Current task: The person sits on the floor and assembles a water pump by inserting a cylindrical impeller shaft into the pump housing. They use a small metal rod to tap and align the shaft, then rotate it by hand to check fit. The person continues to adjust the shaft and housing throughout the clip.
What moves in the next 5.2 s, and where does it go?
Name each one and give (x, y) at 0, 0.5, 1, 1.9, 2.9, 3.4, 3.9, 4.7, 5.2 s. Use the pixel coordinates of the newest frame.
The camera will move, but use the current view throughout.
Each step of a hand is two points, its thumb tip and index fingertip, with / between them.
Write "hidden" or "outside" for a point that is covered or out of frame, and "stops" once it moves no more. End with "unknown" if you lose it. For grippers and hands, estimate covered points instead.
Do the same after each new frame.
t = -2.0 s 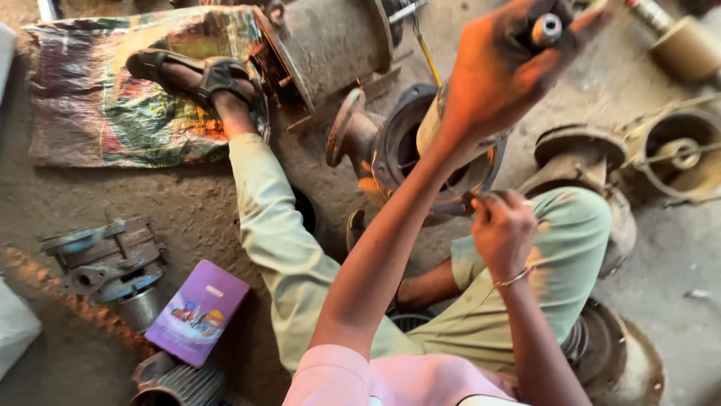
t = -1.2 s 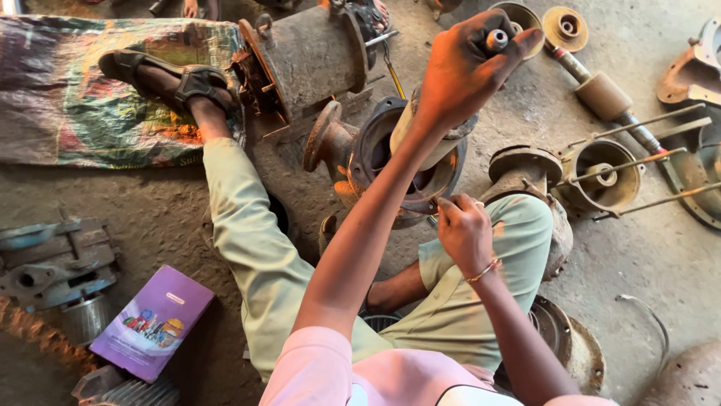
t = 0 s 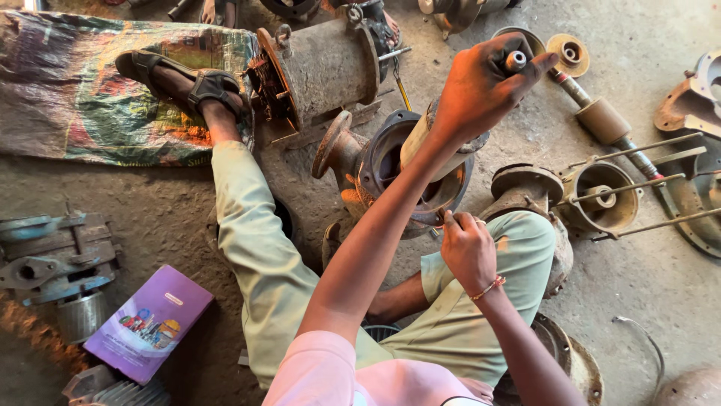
steel shaft with cylindrical rotor: (455, 131) (450, 113) (458, 91) (470, 76) (481, 62) (483, 57) (478, 65) (471, 93) (463, 110)
small metal rod: (443, 215) (439, 202) (449, 187) (452, 171) (458, 155) (454, 154) (437, 165) (437, 186) (451, 200)
left hand: (547, 53)/(526, 71) (546, 36)/(519, 57) (555, 21)/(528, 36) (559, 0)/(539, 23) outside/(550, 9) outside/(547, 6) outside/(544, 13) (560, 18)/(541, 39) (554, 44)/(527, 62)
right hand: (444, 224)/(444, 212) (442, 210)/(443, 199) (450, 196)/(452, 186) (456, 174)/(457, 168) (460, 158)/(463, 156) (457, 157)/(458, 155) (442, 170)/(440, 164) (446, 192)/(444, 185) (456, 203)/(454, 200)

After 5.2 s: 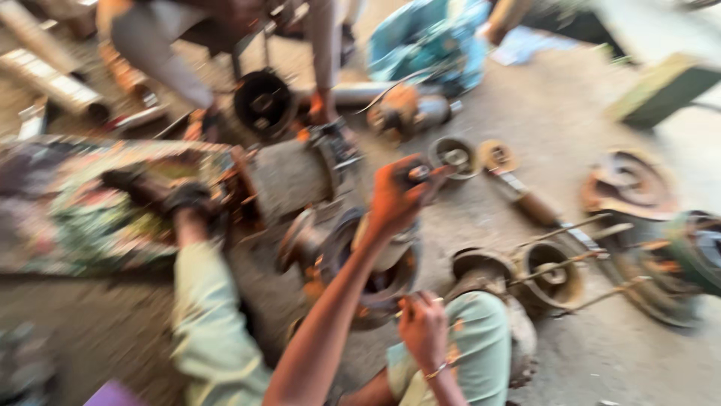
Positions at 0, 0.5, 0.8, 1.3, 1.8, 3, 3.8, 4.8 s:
steel shaft with cylindrical rotor: (385, 226) (392, 236) (393, 238) (394, 246) (392, 243) (387, 238) (382, 237) (383, 254)
small metal rod: (400, 304) (390, 313) (386, 313) (402, 311) (386, 314) (386, 313) (397, 305) (387, 325)
left hand: (447, 172)/(432, 186) (452, 174)/(438, 191) (451, 174)/(437, 192) (448, 179)/(434, 197) (449, 177)/(437, 194) (443, 176)/(435, 180) (442, 174)/(431, 177) (441, 194)/(427, 206)
right hand: (404, 307)/(402, 304) (395, 315)/(394, 310) (392, 315)/(391, 309) (403, 313)/(403, 310) (396, 317)/(393, 314) (394, 315)/(390, 311) (402, 307)/(401, 304) (399, 327)/(394, 322)

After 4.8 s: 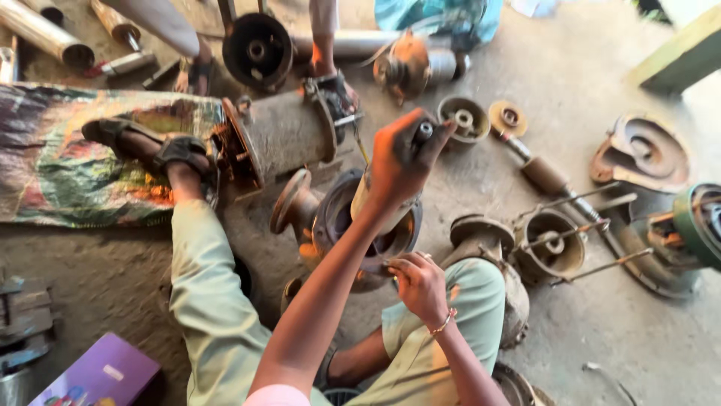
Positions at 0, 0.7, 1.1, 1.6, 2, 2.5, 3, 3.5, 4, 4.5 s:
steel shaft with cylindrical rotor: (388, 189) (388, 183) (382, 177) (378, 173) (384, 175) (385, 178) (385, 180) (385, 183) (383, 188) (379, 201)
small metal rod: (388, 265) (409, 242) (390, 250) (403, 239) (383, 257) (381, 258) (394, 258) (380, 266) (384, 268) (392, 273)
left hand: (451, 127)/(435, 141) (455, 111)/(440, 120) (454, 105)/(435, 115) (455, 103)/(434, 114) (457, 109)/(445, 114) (454, 113)/(440, 121) (454, 117)/(439, 125) (455, 119)/(438, 133) (452, 125)/(439, 131) (449, 136)/(432, 147)
right hand: (398, 267)/(394, 263) (409, 249)/(403, 247) (400, 247)/(396, 243) (400, 245)/(398, 242) (398, 255)/(395, 251) (394, 258)/(390, 255) (395, 256)/(396, 253) (390, 266)/(390, 263) (395, 268)/(392, 264) (397, 275)/(397, 273)

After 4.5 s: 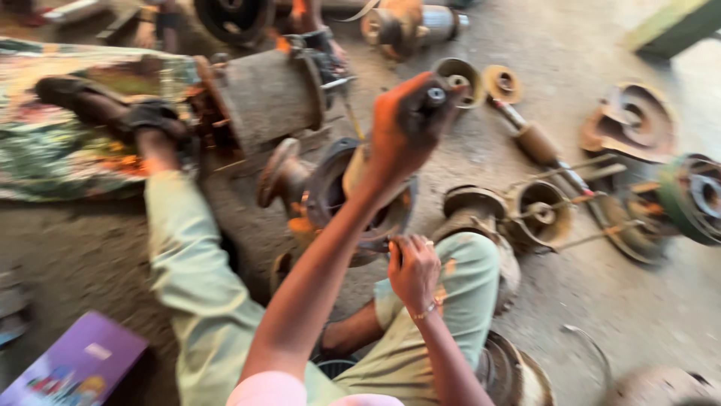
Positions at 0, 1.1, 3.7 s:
steel shaft with cylindrical rotor: (381, 167) (373, 180) hidden
left hand: (461, 93)/(441, 105) (449, 106)/(428, 120) unknown

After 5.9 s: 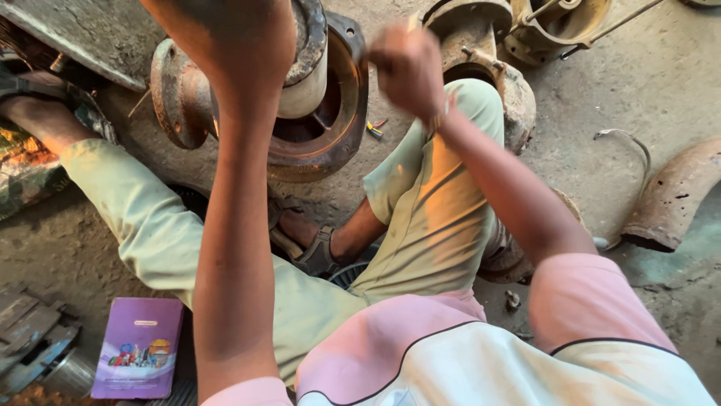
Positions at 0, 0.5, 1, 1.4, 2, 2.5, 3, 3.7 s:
steel shaft with cylindrical rotor: hidden hidden hidden (266, 21) (271, 18) (285, 26) (262, 13) (247, 11)
small metal rod: (367, 56) (361, 41) (362, 50) (367, 27) (365, 7) (353, 1) outside (363, 49)
right hand: (379, 67)/(364, 68) (373, 47)/(360, 53) (378, 61)/(369, 60) (373, 23)/(375, 23) (369, 3)/outside (357, 11)/(357, 1) outside (368, 56)/(366, 43)

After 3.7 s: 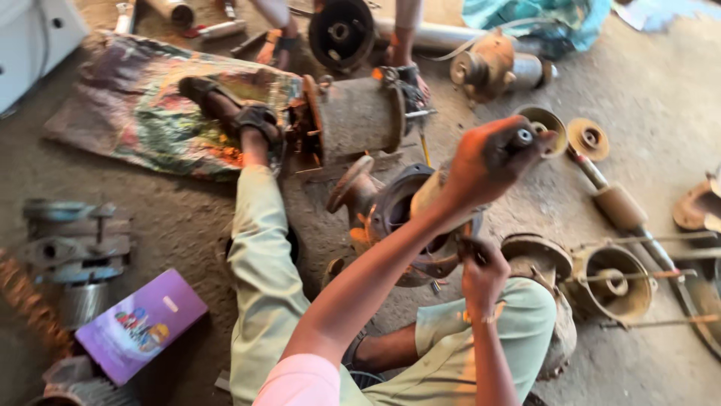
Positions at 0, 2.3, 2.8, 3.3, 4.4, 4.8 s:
steel shaft with cylindrical rotor: (451, 192) hidden (476, 187) (472, 193) (489, 197) (490, 196)
left hand: (558, 136)/(538, 144) (328, 265)/(329, 257) (325, 267)/(323, 260) (328, 266)/(328, 259) (352, 267)/(350, 259) (350, 266)/(349, 255)

